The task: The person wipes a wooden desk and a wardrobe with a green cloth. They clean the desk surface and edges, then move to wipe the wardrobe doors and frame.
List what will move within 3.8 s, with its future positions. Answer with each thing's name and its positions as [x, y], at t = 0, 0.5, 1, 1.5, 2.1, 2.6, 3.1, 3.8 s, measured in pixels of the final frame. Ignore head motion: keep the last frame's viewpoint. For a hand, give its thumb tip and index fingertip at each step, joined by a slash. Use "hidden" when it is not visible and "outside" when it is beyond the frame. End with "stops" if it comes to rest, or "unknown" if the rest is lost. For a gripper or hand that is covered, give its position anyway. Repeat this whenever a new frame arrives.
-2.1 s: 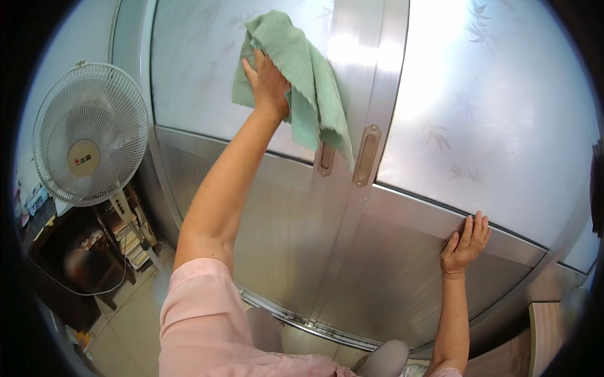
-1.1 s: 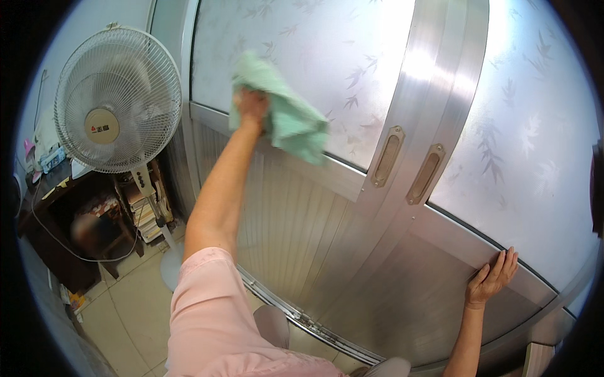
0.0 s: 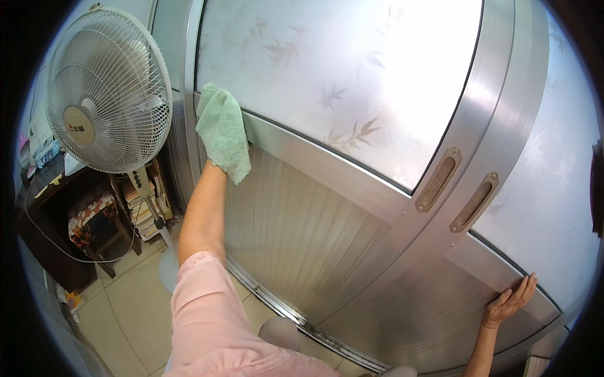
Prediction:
green cloth: [224, 130] [334, 245] [219, 155] [269, 216] [257, 217] [357, 263] [237, 213] [211, 191]
left hand: [237, 105]/[231, 94] [348, 244]/[338, 214] [228, 142]/[220, 127] [288, 224]/[282, 206] [289, 210]/[280, 194] [337, 234]/[360, 238] [263, 200]/[249, 186] [236, 175]/[227, 165]

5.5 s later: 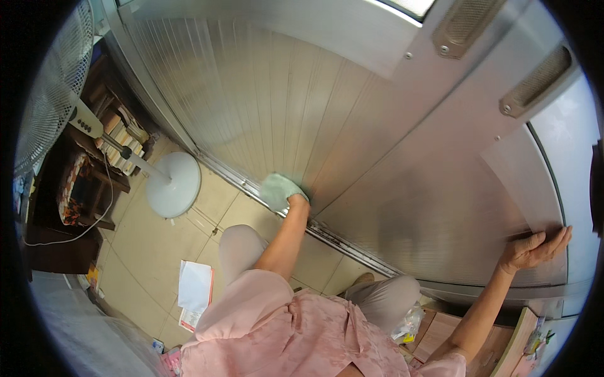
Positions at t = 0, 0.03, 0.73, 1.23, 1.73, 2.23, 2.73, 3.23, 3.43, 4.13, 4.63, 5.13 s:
green cloth: [278, 189] [274, 184] [304, 136] [323, 196] [499, 36] hidden [576, 104] [476, 197] [462, 167] [543, 159] [561, 256] [567, 269]
left hand: [282, 174]/[276, 173] [284, 166]/[276, 163] [342, 141]/[329, 117] [346, 198]/[338, 177] [508, 108]/[516, 83] unknown
right hand: [546, 232]/[567, 225] [546, 232]/[567, 226] [545, 229]/[564, 221] [541, 227]/[563, 220] [536, 224]/[556, 215] [530, 218]/[550, 209] [532, 218]/[552, 210] [532, 217]/[552, 210] [534, 220]/[555, 213] [504, 181]/[517, 166] [548, 240]/[567, 251] [564, 252]/[572, 277]

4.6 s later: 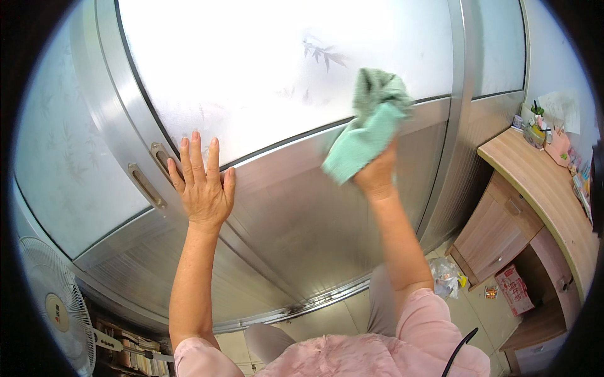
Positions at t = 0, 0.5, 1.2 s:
green cloth: [370, 123] [412, 102] [397, 145]
right hand: [342, 141]/[367, 113] [389, 108]/[426, 93] [375, 172]/[381, 156]

